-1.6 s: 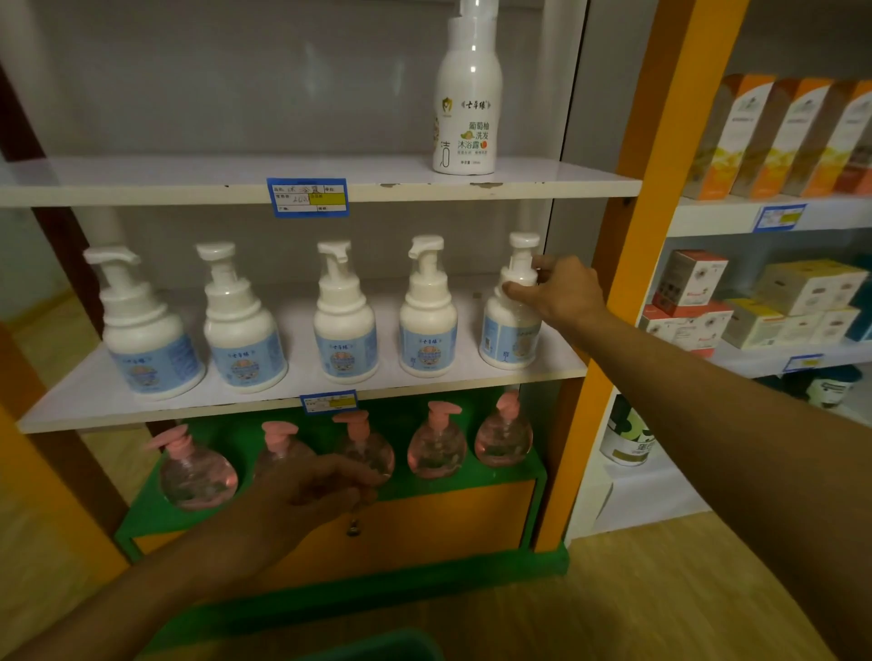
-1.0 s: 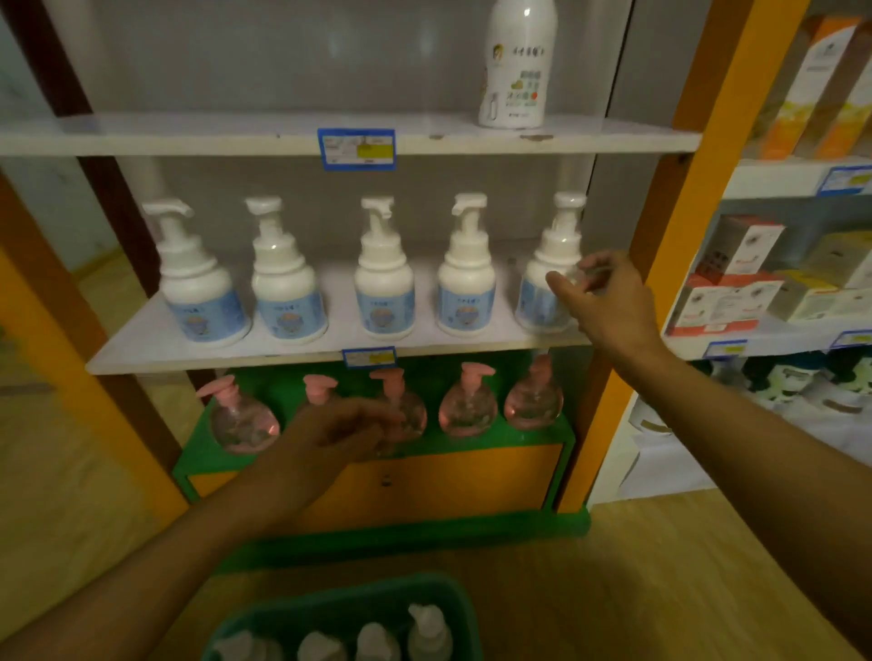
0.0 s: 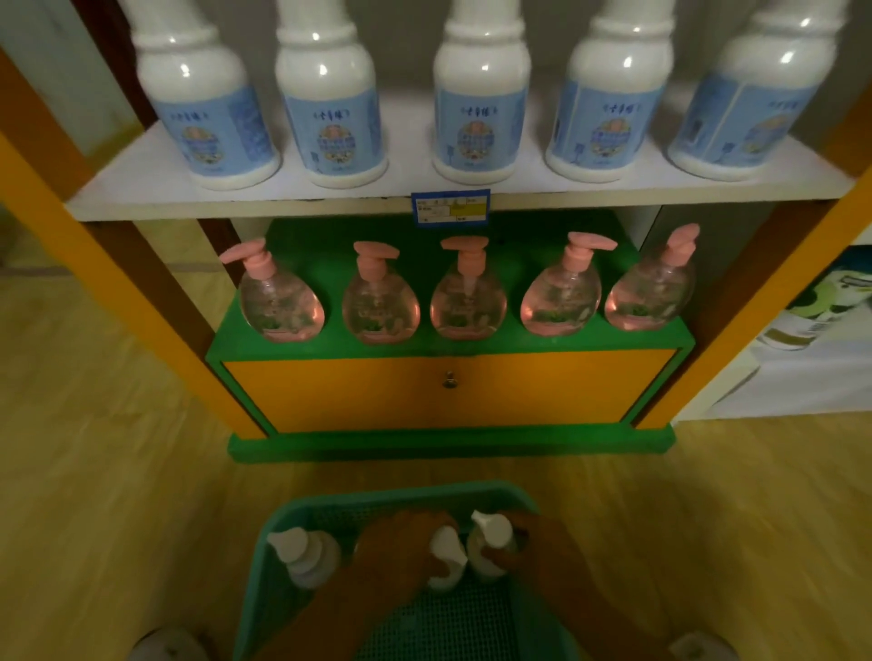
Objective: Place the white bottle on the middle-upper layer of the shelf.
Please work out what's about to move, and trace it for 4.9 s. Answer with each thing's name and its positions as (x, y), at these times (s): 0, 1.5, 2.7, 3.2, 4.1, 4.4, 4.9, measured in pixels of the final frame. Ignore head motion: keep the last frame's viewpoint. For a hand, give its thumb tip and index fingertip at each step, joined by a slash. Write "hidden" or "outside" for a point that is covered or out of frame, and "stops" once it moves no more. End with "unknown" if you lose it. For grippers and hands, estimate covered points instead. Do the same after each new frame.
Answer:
tall white pump bottle: (490, 547) hidden outside outside outside stops
tall white pump bottle: (447, 560) hidden hidden hidden hidden hidden outside

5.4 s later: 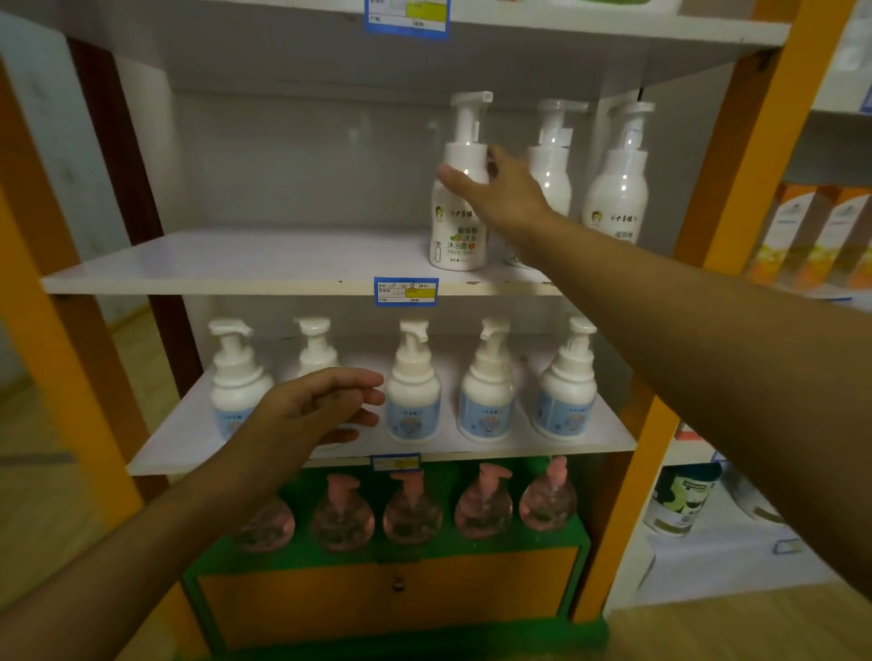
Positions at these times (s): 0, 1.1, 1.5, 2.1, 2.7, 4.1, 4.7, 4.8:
tall white pump bottle: hidden outside outside outside (361, 454) (356, 203) (358, 202) (351, 180)
tall white pump bottle: hidden outside outside outside (247, 616) (215, 593) (212, 572) (206, 566)
left hand: (352, 393)/(377, 383) outside outside outside (250, 548)/(256, 496) (220, 509)/(223, 464) (216, 493)/(221, 445) (215, 482)/(216, 430)
right hand: (438, 163)/(467, 154) outside outside outside (380, 369)/(392, 348) (334, 203)/(377, 174) (330, 207)/(387, 166) (341, 203)/(413, 153)

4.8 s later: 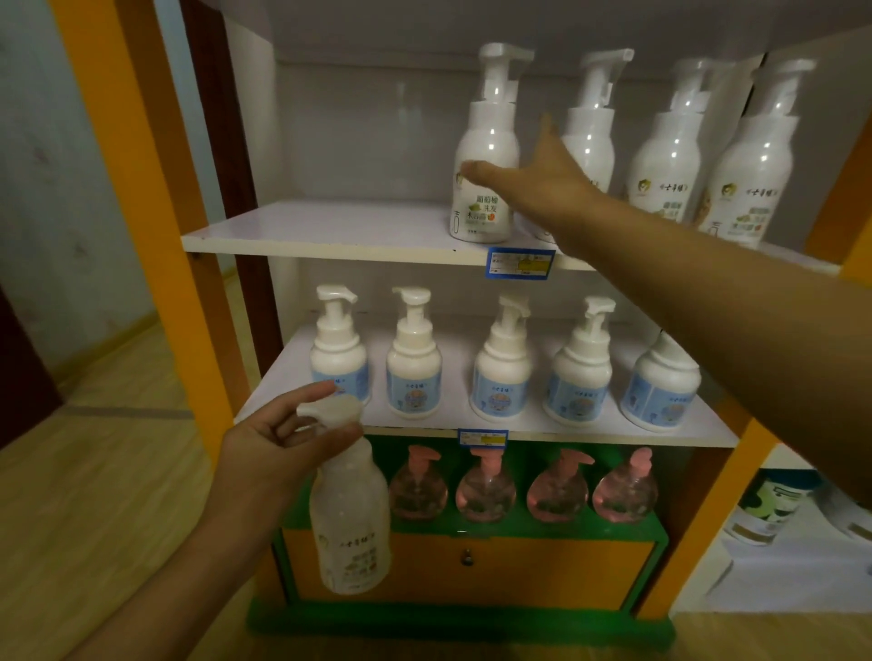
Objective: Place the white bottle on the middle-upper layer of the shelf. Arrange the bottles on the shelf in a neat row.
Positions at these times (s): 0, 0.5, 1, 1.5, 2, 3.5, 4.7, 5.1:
tall white pump bottle: (349, 511) (395, 438) (423, 198) (389, 153) (389, 164) (370, 164) (340, 163) (340, 163)
left hand: (353, 434)/(344, 386) (401, 353)/(388, 300) (297, 313)/(334, 314) (325, 370)/(351, 362) (327, 389)/(354, 377) (340, 176)/(347, 165) (443, 188)/(450, 150) (451, 208)/(448, 170)
right hand: (467, 167)/(536, 118) (380, 452)/(394, 378) (406, 187)/(426, 159) (363, 132)/(392, 116) (367, 144)/(392, 123) (400, 210)/(402, 179) (529, 191)/(523, 157) (505, 212)/(487, 189)

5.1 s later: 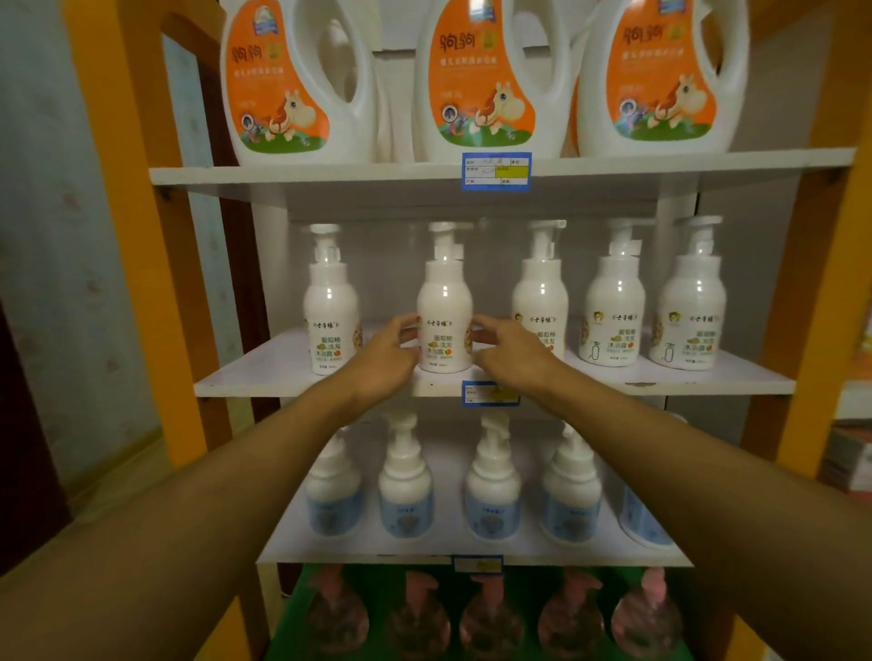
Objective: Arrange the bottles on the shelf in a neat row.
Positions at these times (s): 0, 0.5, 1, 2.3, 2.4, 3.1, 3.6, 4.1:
tall white pump bottle: (444, 311) (416, 312) stops
left hand: (426, 349)/(425, 313) (391, 358)/(393, 319) (500, 351)/(497, 311) (563, 335)/(578, 303) (597, 345)/(597, 304) (564, 361)/(565, 331) (682, 364)/(699, 323) (676, 355)/(676, 340)
right hand: (473, 350)/(458, 329) (452, 362)/(434, 316) (562, 346)/(564, 314) (655, 327)/(653, 300) (642, 340)/(636, 306) (643, 351)/(628, 308) (743, 323)/(745, 296) (726, 351)/(716, 305)

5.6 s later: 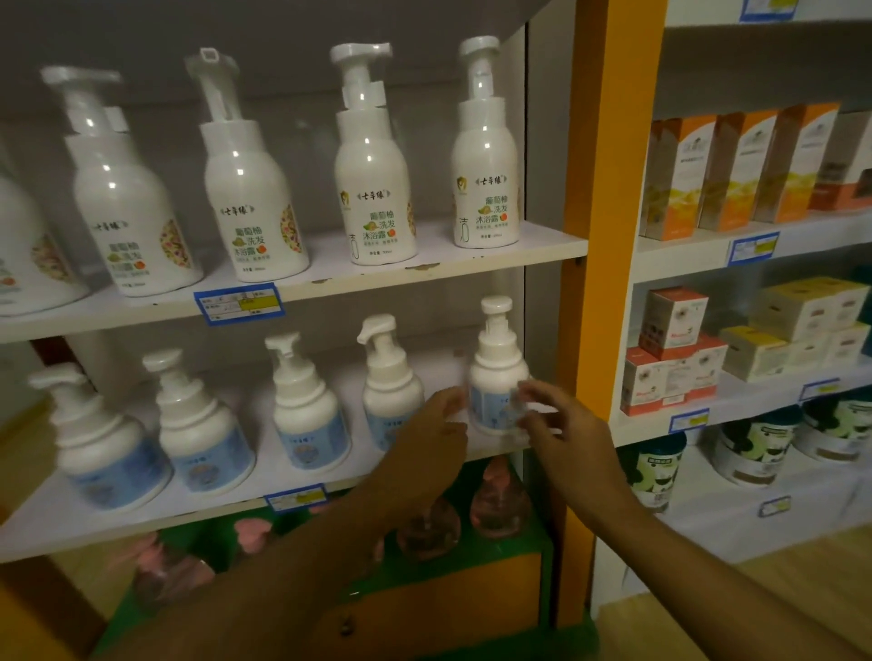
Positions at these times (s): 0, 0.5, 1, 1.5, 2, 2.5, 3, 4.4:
white pump bottle with blue label: (392, 395) (395, 399) (414, 397) stops
white pump bottle with blue label: (202, 436) (202, 436) (202, 436) (202, 436) (202, 436) (202, 436) (212, 433) (222, 428)
left hand: (459, 430)/(472, 395) (377, 447)/(380, 404) (397, 455)/(396, 388) (263, 459)/(258, 417) (280, 469)/(287, 414) (171, 491)/(177, 461) (178, 507)/(187, 446) (65, 536)/(85, 464)
right hand: (523, 412)/(515, 379) (422, 427)/(414, 392) (439, 430)/(434, 387) (346, 455)/(344, 412) (330, 460)/(333, 405) (265, 453)/(257, 437) (228, 460)/(236, 415) (120, 524)/(127, 458)

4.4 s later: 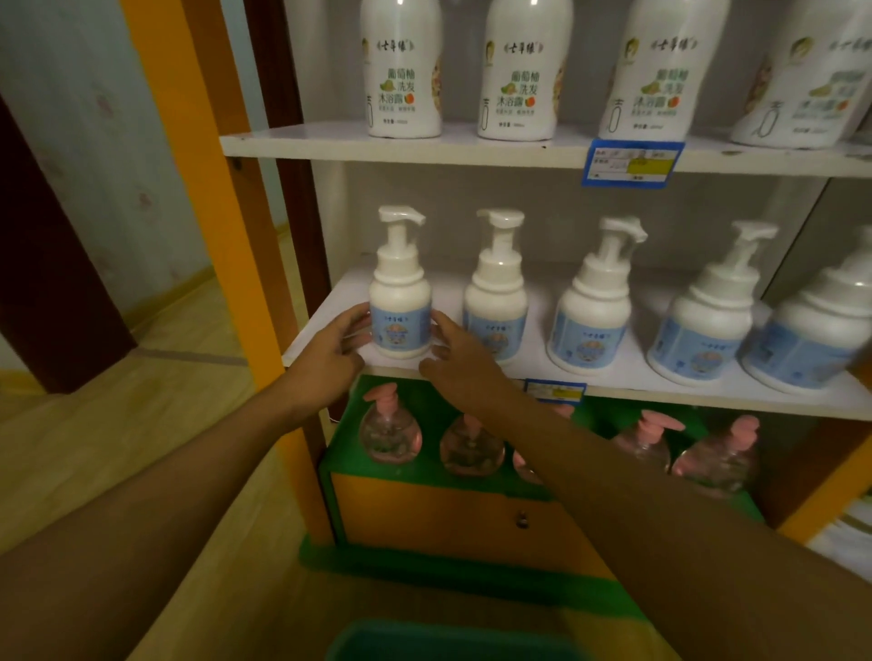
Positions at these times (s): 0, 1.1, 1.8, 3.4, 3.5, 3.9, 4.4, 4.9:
pink pump bottle: (538, 457) (538, 457) (538, 457) (561, 454) (561, 453) (567, 445) stops
pink pump bottle: (642, 447) (642, 447) (642, 447) (642, 447) (642, 447) (642, 447) (647, 458) (656, 460)
left hand: (356, 360)/(371, 304) (377, 462)/(389, 407) (476, 459)/(477, 421) (549, 461)/(556, 425) (554, 463)/(557, 422) (568, 488)/(580, 471) (663, 486)/(652, 439) (668, 490)/(681, 441)
right hand: (417, 362)/(419, 307) (405, 473)/(404, 417) (491, 471)/(482, 427) unknown

